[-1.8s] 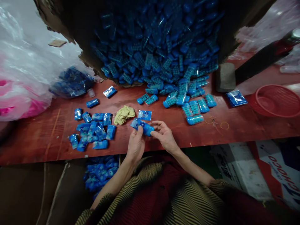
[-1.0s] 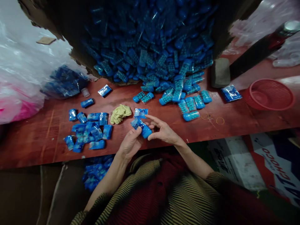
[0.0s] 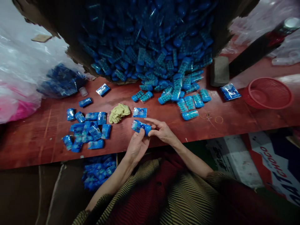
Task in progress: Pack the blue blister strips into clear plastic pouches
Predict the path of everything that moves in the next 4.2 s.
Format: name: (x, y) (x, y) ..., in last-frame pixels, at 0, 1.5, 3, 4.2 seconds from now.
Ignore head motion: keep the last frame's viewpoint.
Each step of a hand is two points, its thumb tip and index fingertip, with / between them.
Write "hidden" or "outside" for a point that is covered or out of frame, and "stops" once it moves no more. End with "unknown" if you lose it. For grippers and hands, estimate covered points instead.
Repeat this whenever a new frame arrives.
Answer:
blue blister strip: (143, 128) (65, 139) stops
blue printed plastic pouch: (140, 127) (64, 140) stops
blue printed plastic pouch: hidden hidden (130, 118) (131, 124)
left hand: (145, 127)/(149, 125) (98, 135)/(98, 131) (130, 124)/(128, 123) (132, 125)/(133, 124)
right hand: (146, 134)/(142, 118) (121, 117)/(121, 105) (136, 120)/(136, 118) (136, 122)/(136, 125)

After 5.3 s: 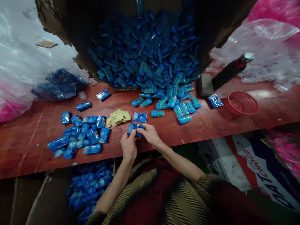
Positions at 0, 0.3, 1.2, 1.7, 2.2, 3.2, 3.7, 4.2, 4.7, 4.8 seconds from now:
blue blister strip: (157, 114) (157, 114) (151, 120) (149, 125) (145, 130) (145, 131) (145, 129) (144, 131) (146, 132) (146, 132)
blue printed plastic pouch: (136, 129) (136, 130) (136, 131) (138, 131) (136, 131) (137, 128) (137, 128) (139, 128) (142, 129) (143, 129)
left hand: (137, 129)/(136, 129) (137, 127)/(137, 130) (132, 131)/(136, 134) (134, 131)/(137, 136) (134, 129)/(138, 132) (142, 129)/(142, 130) (143, 125)/(143, 127) (146, 127)/(147, 126) (150, 131)/(154, 129) (150, 131)/(154, 130)
right hand: (137, 128)/(138, 131) (137, 127)/(139, 132) (154, 115)/(151, 111) (154, 126)/(153, 118) (149, 134)/(150, 125) (150, 133)/(151, 126) (150, 131)/(149, 127) (148, 138)/(151, 114) (150, 143)/(146, 117) (152, 142)/(146, 116)

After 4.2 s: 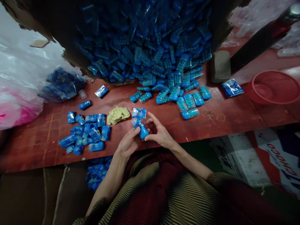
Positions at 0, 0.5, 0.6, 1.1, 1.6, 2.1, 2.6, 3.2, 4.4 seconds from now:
blue blister strip: (142, 129) (144, 130) (144, 131) (145, 130) (144, 127) (137, 128) (101, 120) stops
blue printed plastic pouch: (138, 125) (142, 126) (142, 126) (142, 127) (141, 125) (135, 128) (101, 121) stops
left hand: (142, 127)/(143, 125) (144, 132)/(150, 129) (145, 132)/(151, 130) (146, 134)/(151, 132) (147, 128)/(151, 128) (136, 129)/(138, 127) (123, 126)/(125, 125) (117, 114)/(115, 109) (133, 122)/(135, 122)
right hand: (143, 139)/(147, 112) (145, 145)/(142, 115) (146, 146)/(141, 115) (148, 145)/(143, 113) (146, 135)/(145, 114) (145, 128)/(138, 122) (139, 114)/(139, 110) (119, 118)/(114, 113) (138, 121)/(137, 114)

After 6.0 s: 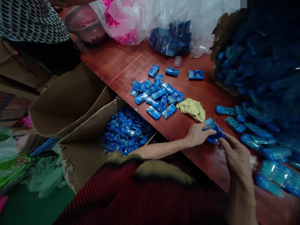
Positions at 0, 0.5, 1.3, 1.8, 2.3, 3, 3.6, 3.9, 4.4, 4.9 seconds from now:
blue blister strip: (235, 124) (235, 124) (239, 122) (245, 140) (237, 152) (237, 153) (227, 150) (224, 149) (228, 150) (232, 150)
blue printed plastic pouch: (213, 131) (225, 137) (216, 138) (211, 134) (219, 139) (217, 138) (222, 142) (221, 140) (227, 139) (232, 142)
right hand: (222, 137)/(221, 133) (223, 134)/(218, 139) (240, 127)/(236, 125) (241, 144)/(243, 138) (243, 157)/(238, 149) (241, 158)/(238, 152) (225, 155)/(229, 152) (224, 156)/(229, 150) (228, 159)/(238, 151) (228, 156)/(229, 150)

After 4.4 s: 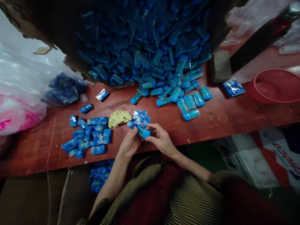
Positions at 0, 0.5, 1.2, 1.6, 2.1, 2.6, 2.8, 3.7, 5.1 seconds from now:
blue blister strip: (143, 131) (144, 128) (146, 133) (146, 133) (146, 130) (143, 130) (139, 130) (82, 128) (82, 128)
blue printed plastic pouch: (135, 126) (138, 125) (141, 129) (142, 128) (142, 127) (140, 129) (136, 129) (83, 129) (83, 129)
left hand: (138, 125)/(140, 126) (144, 127)/(145, 128) (143, 130)/(145, 128) (146, 131)/(149, 129) (145, 127)/(149, 127) (141, 128)/(146, 128) (134, 129)/(140, 128) (137, 126)/(137, 126) (141, 125)/(143, 127)
right hand: (145, 138)/(145, 127) (147, 134)/(148, 127) (149, 141)/(145, 118) (151, 143)/(144, 119) (148, 136)/(146, 119) (145, 132)/(143, 126) (138, 134)/(137, 128) (143, 125)/(144, 126) (144, 118)/(148, 125)

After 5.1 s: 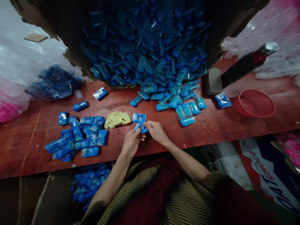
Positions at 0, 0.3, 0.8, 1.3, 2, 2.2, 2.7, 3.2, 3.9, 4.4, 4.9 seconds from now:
blue blister strip: (163, 107) (162, 106) (158, 111) (151, 122) (149, 125) (148, 126) (147, 127) (144, 129) (144, 133) stops
blue printed plastic pouch: (141, 128) (141, 127) (140, 128) (140, 128) (137, 128) (137, 127) (136, 127) (135, 125) (138, 128) (142, 129) (143, 130)
left hand: (142, 128)/(143, 130) (140, 126)/(140, 130) (136, 129)/(138, 131) (138, 127)/(139, 132) (136, 127)/(137, 131) (135, 127)/(136, 130) (136, 124)/(135, 125) (142, 126)/(143, 126) (143, 127)/(144, 126) (147, 131)/(149, 129) (146, 128)/(150, 129)
right hand: (145, 121)/(147, 128) (159, 111)/(158, 105) (158, 109)/(156, 103) (155, 123)/(152, 114) (152, 129)/(152, 119) (152, 130)/(152, 120) (149, 134)/(150, 124) (144, 137)/(147, 127) (147, 141)/(146, 119) (150, 143)/(146, 119) (149, 137)/(146, 118)

